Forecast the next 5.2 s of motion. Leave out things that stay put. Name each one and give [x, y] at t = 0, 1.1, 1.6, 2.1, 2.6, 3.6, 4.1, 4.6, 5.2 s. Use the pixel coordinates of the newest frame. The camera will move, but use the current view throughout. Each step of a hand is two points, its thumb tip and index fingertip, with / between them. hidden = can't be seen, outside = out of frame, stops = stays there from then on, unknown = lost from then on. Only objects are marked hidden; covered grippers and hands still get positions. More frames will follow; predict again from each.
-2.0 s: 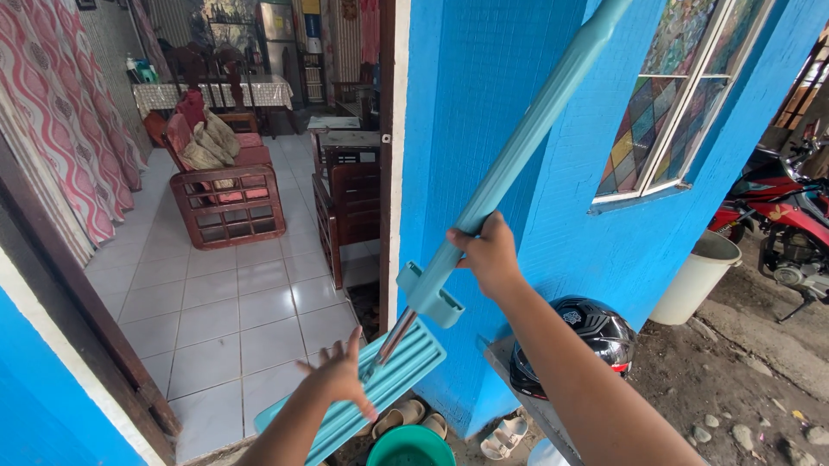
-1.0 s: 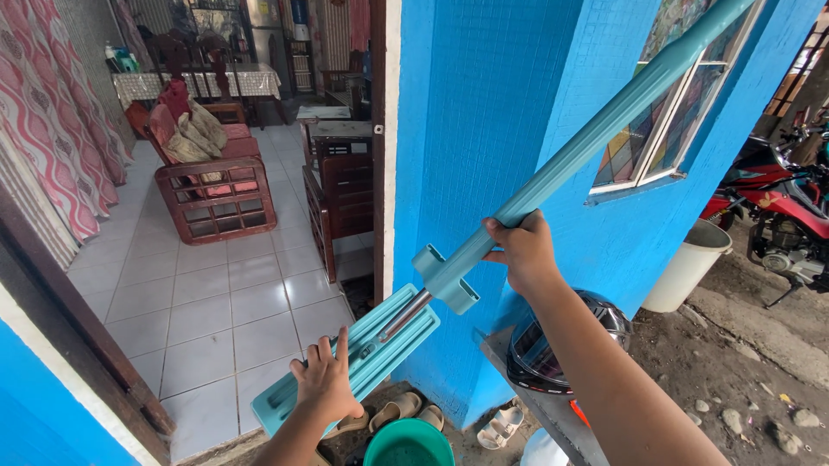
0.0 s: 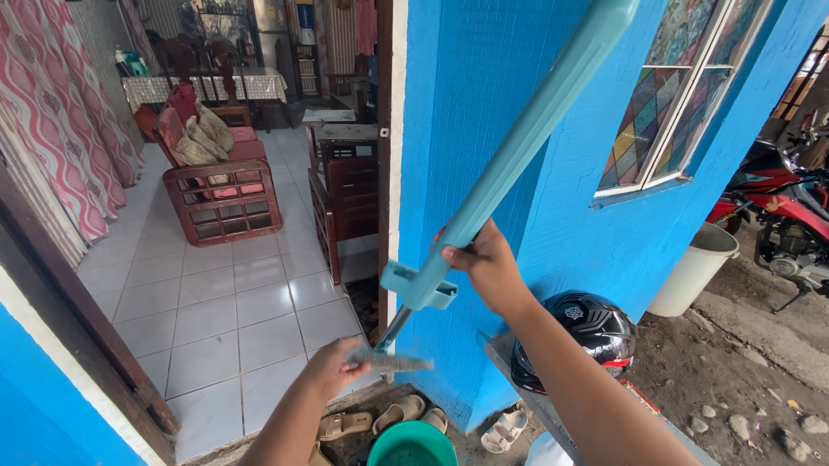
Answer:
teal flat mop with steel handle: [492, 188] [536, 179] [554, 199] [488, 183] [475, 179] [543, 188] [551, 200] [602, 156] [529, 161]
left hand: [357, 341]/[362, 344] [421, 344]/[419, 328] [406, 371]/[412, 357] [412, 349]/[413, 336] [402, 353]/[403, 344] [399, 328]/[389, 287] [396, 327]/[389, 288] [379, 335]/[374, 299] [429, 364]/[426, 323]
right hand: [445, 253]/[450, 232] [473, 245]/[494, 228] [500, 282]/[493, 247] [431, 331]/[427, 300] [434, 335]/[419, 298] [401, 287]/[440, 270] [410, 284]/[444, 278] [465, 249]/[478, 247] [459, 310]/[447, 261]

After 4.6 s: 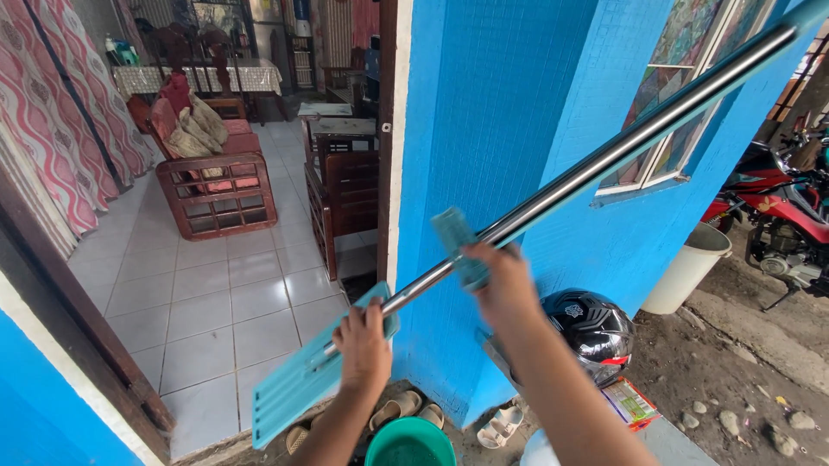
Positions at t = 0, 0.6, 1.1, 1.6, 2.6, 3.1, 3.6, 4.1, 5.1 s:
teal flat mop with steel handle: [609, 158] [536, 162] [535, 147] [514, 160] [484, 165] [485, 168] [524, 181] [555, 280] [427, 356]
left hand: [381, 336]/[376, 299] [432, 366]/[428, 324] [427, 356]/[422, 312] [414, 371]/[420, 330] [409, 341]/[410, 321] [398, 335]/[398, 324] [402, 315]/[375, 297] [417, 319]/[426, 322] [350, 326]/[362, 336]
right hand: [469, 250]/[482, 248] [464, 311]/[452, 262] [462, 284]/[462, 259] [454, 310]/[449, 276] [440, 307]/[445, 294] [428, 317]/[434, 306] [441, 270]/[453, 252] [452, 288]/[453, 279] [551, 404]/[577, 394]

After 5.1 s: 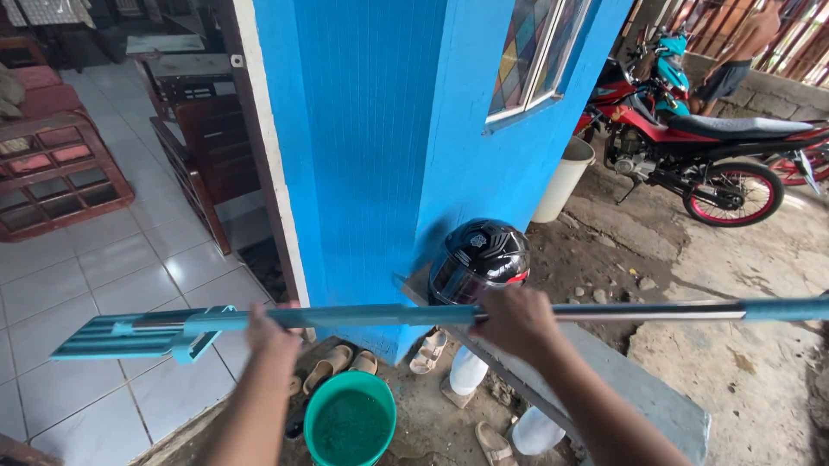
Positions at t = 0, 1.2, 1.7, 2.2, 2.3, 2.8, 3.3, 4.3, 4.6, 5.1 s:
teal flat mop with steel handle: [343, 316] [416, 437] [402, 442] [387, 401] [381, 410] [390, 442] [423, 447] outside [219, 414] [215, 338]
left hand: [251, 304]/[268, 309] [455, 441]/[414, 439] [451, 463]/[411, 448] [437, 419]/[400, 405] [426, 425]/[392, 413] outside/[401, 449] [461, 463]/[422, 452] [213, 451]/[217, 456] [216, 425]/[216, 424] [164, 390]/[171, 390]
right hand: [468, 333]/[489, 318] outside outside [475, 458]/[467, 436] [455, 453]/[461, 449] outside outside outside [335, 463]/[355, 452] [278, 381]/[290, 381]

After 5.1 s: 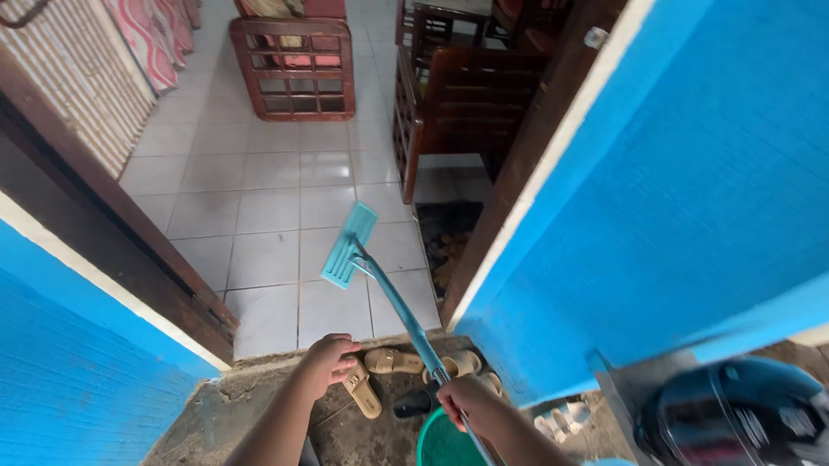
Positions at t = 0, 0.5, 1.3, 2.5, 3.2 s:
teal flat mop with steel handle: [402, 311] [374, 241] [353, 157] outside outside
left hand: [347, 338]/[349, 335] [303, 256]/[309, 261] [315, 147]/[318, 154] outside outside
right hand: [439, 390]/[451, 399] [401, 292]/[406, 291] [354, 164]/[354, 165] outside outside

